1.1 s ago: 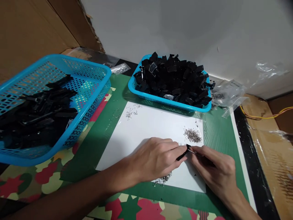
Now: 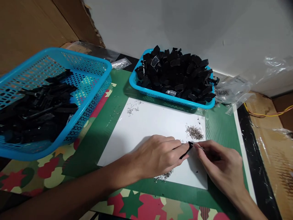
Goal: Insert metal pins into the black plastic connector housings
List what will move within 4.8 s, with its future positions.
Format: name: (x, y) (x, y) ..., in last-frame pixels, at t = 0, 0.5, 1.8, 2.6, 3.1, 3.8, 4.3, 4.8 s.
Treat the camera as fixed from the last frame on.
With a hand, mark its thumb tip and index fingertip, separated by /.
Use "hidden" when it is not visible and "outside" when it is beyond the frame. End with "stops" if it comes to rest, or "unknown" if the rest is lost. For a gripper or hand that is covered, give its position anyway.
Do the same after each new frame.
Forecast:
black plastic connector housing: (186, 151) (182, 144) (188, 156) (183, 147) (189, 153) (187, 146) (198, 143) (197, 144)
thin metal needle tool: (201, 147) (206, 148) (212, 161) (209, 159) (212, 164) (209, 158) (210, 169) (202, 167)
left hand: (186, 155)/(189, 147) (185, 148)/(193, 145) (198, 157)/(192, 162) (193, 153)/(187, 154) (198, 153)/(190, 158) (192, 152)/(191, 151) (192, 155)/(196, 132) (189, 155)/(203, 142)
right hand: (197, 147)/(195, 150) (200, 150)/(198, 150) (202, 160)/(200, 160) (198, 155)/(192, 155) (206, 160)/(200, 156) (198, 154)/(195, 155) (205, 163)/(202, 160) (202, 163)/(197, 159)

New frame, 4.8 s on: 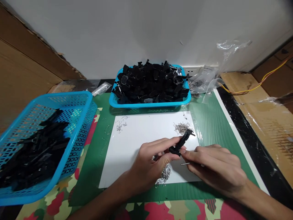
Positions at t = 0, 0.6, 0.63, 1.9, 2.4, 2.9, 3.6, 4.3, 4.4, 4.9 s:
black plastic connector housing: (181, 143) (183, 145) (183, 145) (184, 144) (182, 145) (179, 150) (178, 151) (181, 147) (181, 147) (180, 149)
thin metal needle tool: (189, 163) (190, 160) (190, 160) (190, 152) (197, 143) (191, 137) (188, 142) (196, 133) (189, 135) (190, 143)
left hand: (178, 155)/(185, 140) (177, 154)/(189, 146) (177, 154)/(189, 147) (178, 152)/(178, 142) (177, 150)/(179, 145) (179, 152)/(180, 147) (179, 152)/(178, 151) stops
right hand: (189, 159)/(183, 158) (188, 159)/(181, 157) (188, 159)/(182, 156) (191, 148)/(184, 148) (197, 139)/(186, 136) (183, 141)/(185, 143) (182, 145)/(181, 148) (192, 138)/(186, 137) (192, 136)/(185, 137) (183, 144)/(177, 146)

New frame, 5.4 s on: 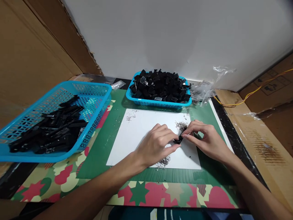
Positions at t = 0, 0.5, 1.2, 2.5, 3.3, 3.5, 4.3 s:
black plastic connector housing: (179, 139) (178, 130) (180, 131) (180, 136) (180, 137) stops
thin metal needle tool: (185, 130) (188, 145) (192, 151) (194, 155) (193, 148) (188, 139) (186, 128)
left hand: (180, 145)/(178, 141) (176, 138)/(176, 140) (174, 143)/(177, 144) (177, 153)/(178, 157) (178, 142)/(177, 135) (176, 141)/(175, 135) (176, 142)/(175, 140)
right hand: (184, 134)/(183, 138) (182, 140)/(179, 141) (186, 142)/(180, 141) (189, 142)/(182, 145) (188, 139)/(182, 140) (187, 140)/(181, 140) (181, 132)/(180, 130)

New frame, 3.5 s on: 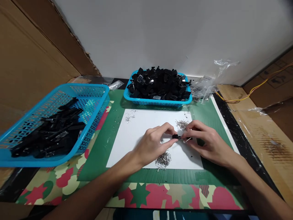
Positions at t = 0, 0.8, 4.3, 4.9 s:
black plastic connector housing: (179, 137) (179, 139) (160, 124) (160, 122)
thin metal needle tool: (189, 139) (186, 127) hidden (171, 145)
left hand: (176, 141)/(175, 135) (176, 142)/(175, 141) (159, 127)/(162, 125) (158, 124)/(163, 119)
right hand: (187, 139)/(181, 140) (181, 132)/(180, 129) (154, 66)/(153, 67) (169, 145)/(170, 149)

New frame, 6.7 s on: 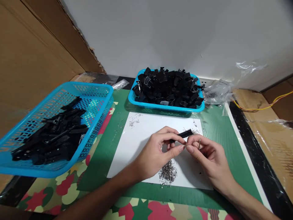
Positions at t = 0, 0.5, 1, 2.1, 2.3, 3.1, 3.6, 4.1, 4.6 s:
black plastic connector housing: (181, 136) (181, 136) (183, 138) (179, 139) (177, 139) (173, 131) (174, 131) (175, 133) (177, 135)
thin metal needle tool: (195, 145) (195, 145) (196, 149) (200, 163) (194, 166) (189, 156) (196, 167) (191, 154) (195, 156)
left hand: (184, 148)/(186, 145) (184, 148)/(184, 147) (186, 150)/(186, 150) (185, 146)/(184, 151) (180, 147)/(183, 151) (173, 137)/(179, 140) (172, 139)/(179, 139) (173, 140)/(180, 141) (175, 142)/(182, 144)
right hand: (187, 145)/(188, 150) (185, 146)/(185, 149) (187, 146)/(186, 149) (192, 153)/(184, 151) (188, 155)/(183, 154) (193, 150)/(183, 147) (194, 158)/(183, 153) (187, 152)/(183, 150) (188, 152)/(184, 150)

